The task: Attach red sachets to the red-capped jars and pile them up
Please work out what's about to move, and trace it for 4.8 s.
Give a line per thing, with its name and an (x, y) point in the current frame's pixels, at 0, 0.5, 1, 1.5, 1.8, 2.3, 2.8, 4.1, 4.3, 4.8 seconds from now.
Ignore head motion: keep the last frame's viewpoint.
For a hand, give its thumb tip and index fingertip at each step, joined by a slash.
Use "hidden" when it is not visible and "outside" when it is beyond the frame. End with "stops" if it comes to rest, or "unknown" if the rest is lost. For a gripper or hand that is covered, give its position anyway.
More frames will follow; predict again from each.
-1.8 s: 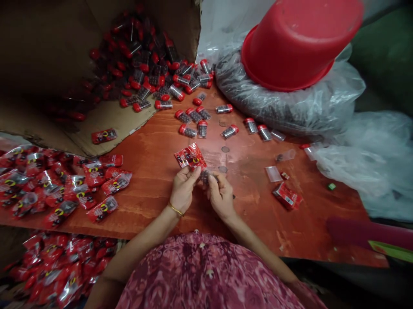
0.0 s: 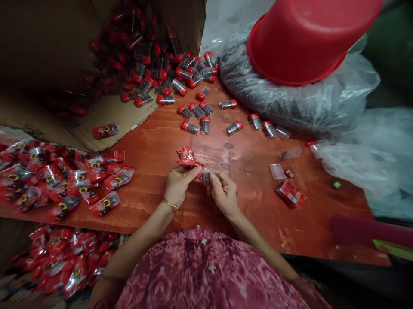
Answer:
red-capped jar: (203, 174) (217, 166) (219, 164) (219, 164) (219, 166) (215, 177) (212, 175) (199, 166) (177, 163) (109, 186)
red sachet: (188, 159) (187, 152) (198, 157) (195, 161) (188, 156) (196, 160) (196, 162) (196, 164) (175, 163) (107, 186)
red-capped jar: (234, 128) (234, 128) (234, 128) (234, 128) (234, 128) (234, 128) (234, 128) (234, 128) (234, 128) (223, 145)
left hand: (203, 167)/(198, 166) (189, 151)/(190, 158) (202, 157)/(207, 166) (198, 159)/(196, 169) (191, 155)/(190, 163) (200, 160)/(199, 170) (206, 167)/(203, 166) (208, 169)/(209, 177) (185, 164)/(188, 168) (176, 161)/(177, 155)
right hand: (210, 175)/(206, 177) (224, 166)/(223, 164) (200, 172)/(198, 167) (209, 176)/(209, 179) (221, 168)/(223, 165) (218, 176)/(219, 175) (216, 175)/(214, 173) (204, 175)/(209, 172) (191, 168)/(198, 169) (216, 151)/(218, 143)

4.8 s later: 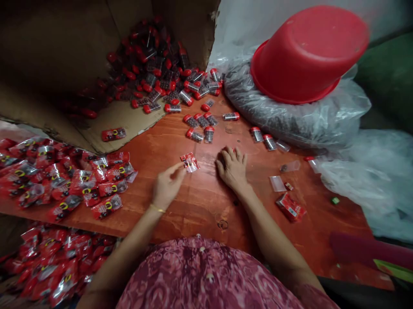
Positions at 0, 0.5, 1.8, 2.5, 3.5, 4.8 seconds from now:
red-capped jar: (226, 154) (227, 166) (227, 166) (230, 186) (212, 181) (208, 181)
red sachet: (190, 161) (193, 167) (203, 174) (201, 172) (200, 166) (200, 166)
left hand: (180, 167)/(181, 161) (193, 170)/(195, 164) (207, 173)/(204, 173) (202, 165)/(201, 171) (213, 172)/(212, 177) (212, 172)/(211, 176)
right hand: (218, 160)/(220, 152) (206, 172)/(206, 168) (216, 174)/(211, 183) (236, 190)/(228, 189) (211, 184)/(208, 184) (207, 187)/(202, 183)

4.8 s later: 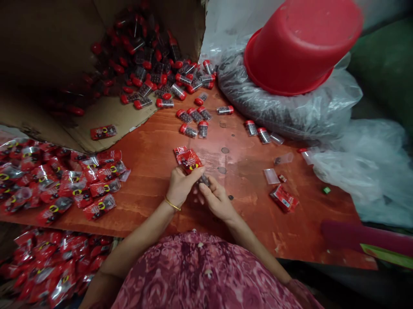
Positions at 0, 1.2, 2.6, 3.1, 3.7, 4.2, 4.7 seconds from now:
red-capped jar: (201, 177) hidden (113, 169) stops
red sachet: (192, 162) hidden (111, 170) stops
red-capped jar: (251, 128) (248, 125) (221, 163) (220, 166) (212, 185) (204, 179) (196, 177)
red sachet: (181, 154) (181, 154) (191, 171) (189, 167) (196, 171) (190, 164) (193, 164)
left hand: (205, 167)/(204, 172) (101, 168)/(124, 163) (192, 172)/(190, 174) (190, 162)/(189, 167) (199, 171)/(198, 171) (204, 171)/(204, 171) (206, 174)/(211, 178)
right hand: (200, 183)/(195, 179) (238, 127)/(246, 123) (197, 174)/(192, 179) (222, 171)/(218, 166) (216, 184)/(211, 187) (206, 182)/(201, 179) (202, 182)/(197, 182)

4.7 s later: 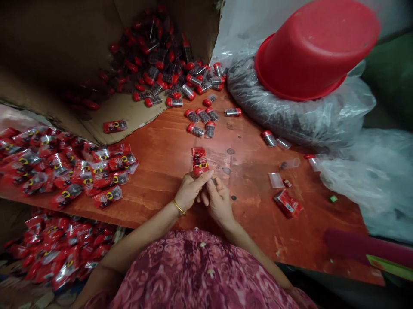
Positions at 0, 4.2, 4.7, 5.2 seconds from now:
stack of red sachets: hidden (254, 126) (198, 168) (203, 167)
left hand: (212, 171)/(217, 176) (190, 156)/(185, 151) (200, 161)/(201, 164) (209, 164)/(208, 167)
right hand: (208, 179)/(203, 179) (265, 133)/(261, 125) (204, 171)/(202, 161) (206, 174)/(205, 173)

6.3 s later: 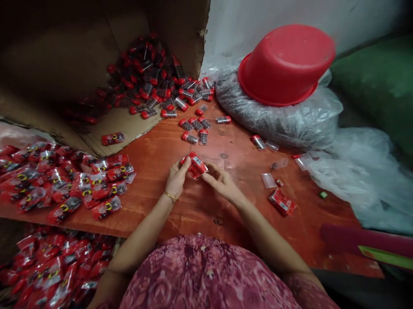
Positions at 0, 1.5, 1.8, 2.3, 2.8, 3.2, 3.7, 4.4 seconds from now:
stack of red sachets: (196, 166) (181, 161) (173, 161) (179, 161) (178, 162) (178, 163) (180, 157) (173, 161)
red-capped jar: (258, 142) (258, 142) (258, 142) (256, 141) (206, 153) (205, 154) (208, 153) (205, 155)
left hand: (191, 157)/(194, 161) (176, 161)/(176, 159) (172, 159)/(166, 157) (180, 160)/(174, 158) (176, 160)/(176, 160) (177, 160)/(175, 159) (181, 159)/(180, 156) (181, 163)/(179, 167)
right hand: (204, 174)/(200, 166) (185, 158)/(184, 166) (178, 160)/(181, 164) (254, 139)/(262, 141) (204, 158)/(204, 149) (202, 158)/(204, 151) (185, 156)/(184, 163) (200, 158)/(198, 158)

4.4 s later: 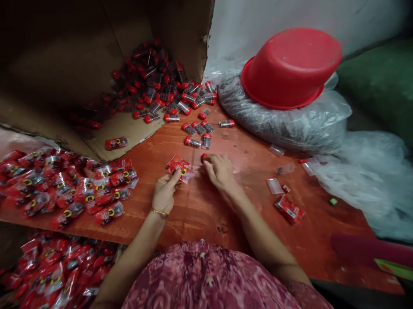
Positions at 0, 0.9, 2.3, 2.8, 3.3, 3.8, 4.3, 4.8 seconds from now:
red-capped jar: (208, 160) (208, 189) (197, 181) (145, 173) hidden hidden hidden hidden
red sachet: (183, 172) (190, 175) (192, 176) (146, 171) hidden hidden hidden hidden
red-capped jar: (193, 142) (193, 142) (193, 142) (193, 142) (193, 142) (191, 143) (206, 161) (207, 161)
bunch of jars in red sachets: (90, 191) (90, 191) (90, 191) (90, 191) (53, 210) hidden hidden hidden
left hand: (185, 169)/(183, 173) (197, 175)/(195, 177) (201, 178)/(202, 188) (152, 174)/(151, 172) (95, 197)/(92, 191) (96, 208)/(94, 200) (180, 168)/(178, 164) (180, 165)/(181, 162)
right hand: (204, 163)/(202, 163) (212, 192)/(210, 193) (199, 188)/(201, 191) (198, 174)/(196, 184) (198, 175)/(200, 183) (192, 146)/(189, 141) (205, 166)/(204, 158) (192, 168)/(189, 168)

